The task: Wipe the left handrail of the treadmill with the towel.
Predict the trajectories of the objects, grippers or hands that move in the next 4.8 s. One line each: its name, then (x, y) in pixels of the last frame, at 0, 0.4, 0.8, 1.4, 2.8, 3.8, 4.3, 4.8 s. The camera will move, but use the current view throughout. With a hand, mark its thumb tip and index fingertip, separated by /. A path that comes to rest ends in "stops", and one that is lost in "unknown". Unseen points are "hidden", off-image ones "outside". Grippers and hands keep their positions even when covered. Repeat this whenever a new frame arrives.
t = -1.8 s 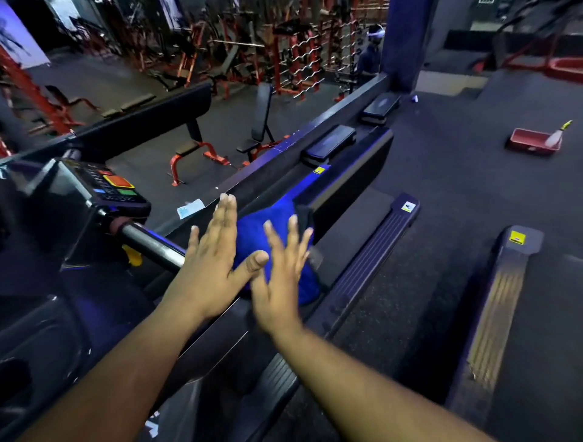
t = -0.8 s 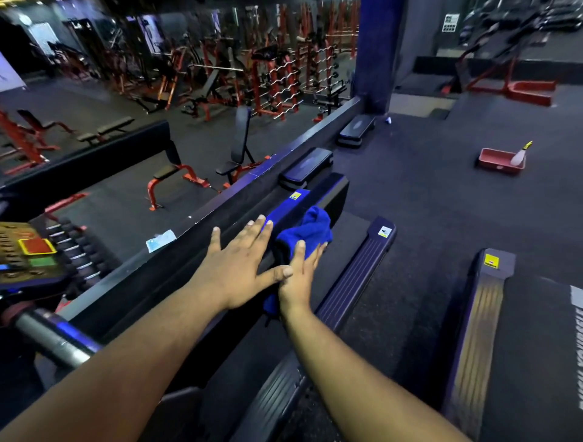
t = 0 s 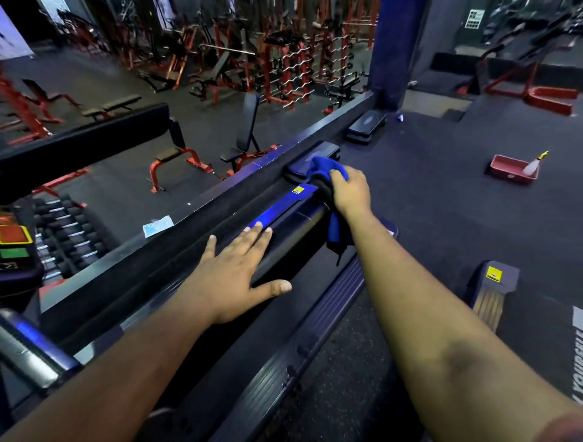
blue microfiber towel: (330, 182) (312, 201) (301, 214) (292, 237) outside outside outside outside
left hand: (287, 283)/(269, 227) (287, 282)/(269, 226) (287, 282)/(269, 226) (287, 280)/(263, 222) outside unknown
right hand: (330, 177)/(326, 178) (314, 192)/(315, 178) (296, 226)/(304, 200) (289, 252)/(306, 222) outside outside outside outside

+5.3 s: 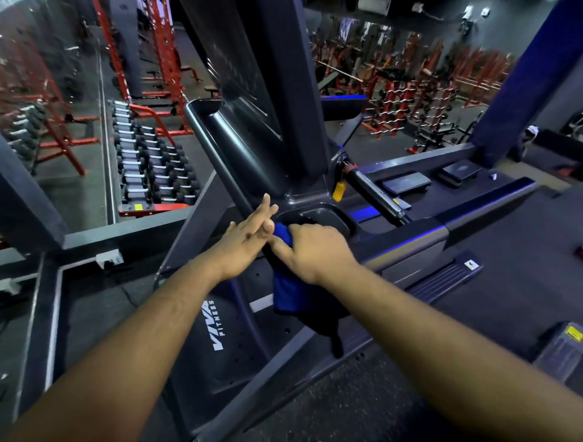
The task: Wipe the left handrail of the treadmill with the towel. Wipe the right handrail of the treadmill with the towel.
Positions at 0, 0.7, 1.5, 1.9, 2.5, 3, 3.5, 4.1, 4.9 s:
blue microfiber towel: (299, 278) (308, 280) (416, 240) (420, 236) (441, 226) (435, 230) (455, 306) (552, 237) outside
left hand: (270, 220)/(270, 193) (297, 241)/(277, 199) (400, 266)/(370, 208) (424, 247)/(386, 197) (431, 251)/(400, 197) (436, 250)/(401, 200) (476, 249)/(443, 204) (559, 230)/(552, 223) outside
right hand: (274, 236)/(300, 246) (299, 271)/(298, 234) (414, 225)/(421, 208) (418, 223)/(413, 204) (436, 225)/(436, 210) (439, 228)/(439, 213) (478, 265)/(464, 266) outside outside

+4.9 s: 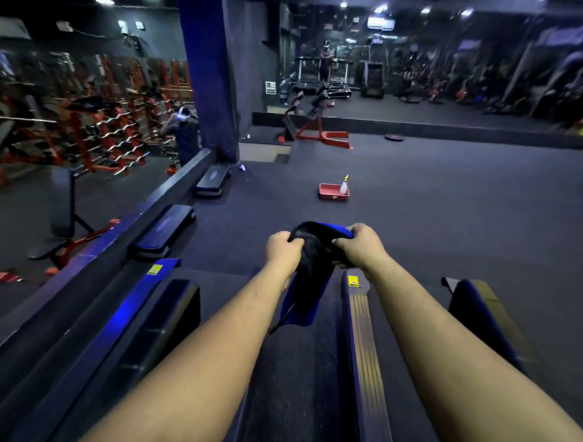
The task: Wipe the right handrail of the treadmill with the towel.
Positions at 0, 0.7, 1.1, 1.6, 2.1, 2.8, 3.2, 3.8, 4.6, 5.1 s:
blue microfiber towel: (312, 264) (298, 195) (237, 178) (146, 177) (78, 180) (96, 201) (116, 243) (123, 375) outside outside
left hand: (301, 238)/(301, 244) (298, 175)/(293, 186) (235, 170)/(231, 174) (129, 165)/(129, 156) (62, 174)/(60, 176) (100, 193)/(83, 231) (122, 243)/(132, 249) (126, 324)/(147, 376) (28, 434)/outside outside
right hand: (337, 236)/(342, 237) (299, 170)/(300, 178) (238, 163)/(233, 168) (149, 173)/(141, 175) (43, 161)/(42, 178) (62, 195)/(59, 203) (58, 225)/(40, 247) (114, 363)/(65, 424) outside outside

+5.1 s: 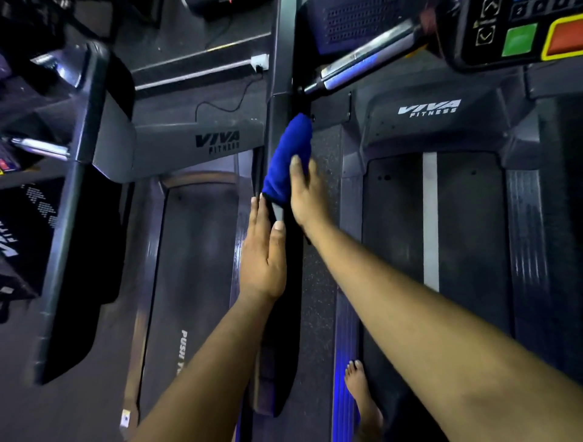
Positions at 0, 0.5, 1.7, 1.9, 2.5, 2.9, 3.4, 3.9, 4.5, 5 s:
blue microfiber towel: (289, 159) (302, 153) (273, 162) (278, 157) (272, 294) (270, 405) (311, 376) (376, 212) (328, 49) (351, 68)
left hand: (277, 224)/(263, 198) (277, 224)/(259, 199) (271, 225)/(238, 200) (258, 229)/(230, 206) (245, 349)/(236, 314) (271, 440)/(246, 379) (314, 419)/(302, 369) (360, 207)/(345, 187) (306, 56)/(299, 44) (300, 68)/(288, 43)
right hand: (291, 158)/(300, 156) (303, 169)/(306, 163) (262, 153)/(269, 124) (262, 175)/(266, 150) (258, 310)/(261, 274) (271, 416)/(263, 381) (314, 364)/(318, 326) (389, 203)/(401, 163) (333, 80)/(322, 23) (338, 106)/(334, 65)

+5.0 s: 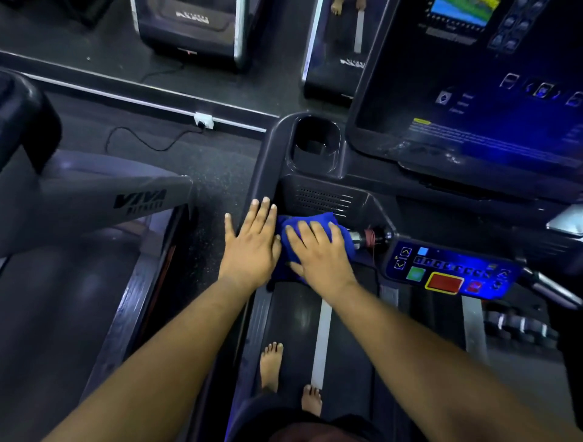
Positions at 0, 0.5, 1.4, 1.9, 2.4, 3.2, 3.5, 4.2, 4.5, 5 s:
blue microfiber towel: (312, 239) (323, 236) (328, 238) (315, 252) (309, 254) (308, 159) (311, 162) (309, 154) (313, 158) (319, 173)
left hand: (275, 234)/(268, 205) (281, 240)/(270, 205) (283, 239)/(271, 204) (284, 238)/(271, 202) (284, 239)/(271, 203) (275, 179)/(264, 150) (284, 175)/(272, 144) (285, 174)/(273, 144) (278, 171)/(268, 139) (285, 177)/(273, 146)
right hand: (295, 264)/(299, 230) (308, 266)/(323, 233) (307, 265)/(329, 234) (287, 252)/(298, 231) (290, 253)/(310, 232) (288, 152)/(303, 138) (291, 140)/(305, 153) (290, 133)/(306, 139) (287, 164)/(302, 140) (316, 193)/(303, 165)

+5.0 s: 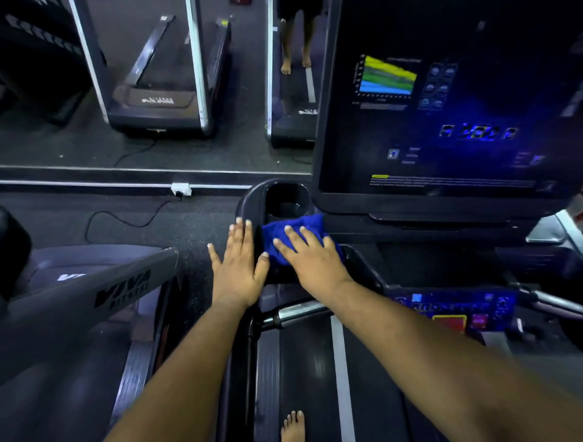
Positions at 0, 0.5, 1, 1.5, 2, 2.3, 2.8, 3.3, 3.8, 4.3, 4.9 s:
blue microfiber towel: (296, 239) (389, 294) (580, 364) (570, 301) (562, 300) (560, 313) (563, 301) outside outside outside outside
left hand: (262, 253)/(245, 223) (401, 297)/(389, 288) outside (540, 279)/(527, 255) (535, 280)/(530, 254) (536, 281)/(530, 255) (538, 281)/(533, 254) (568, 304)/(567, 271) outside outside outside
right hand: (297, 259)/(278, 234) (389, 328)/(382, 294) outside (549, 300)/(552, 279) (540, 305)/(539, 294) (546, 290)/(541, 291) (536, 289)/(568, 293) outside outside outside outside

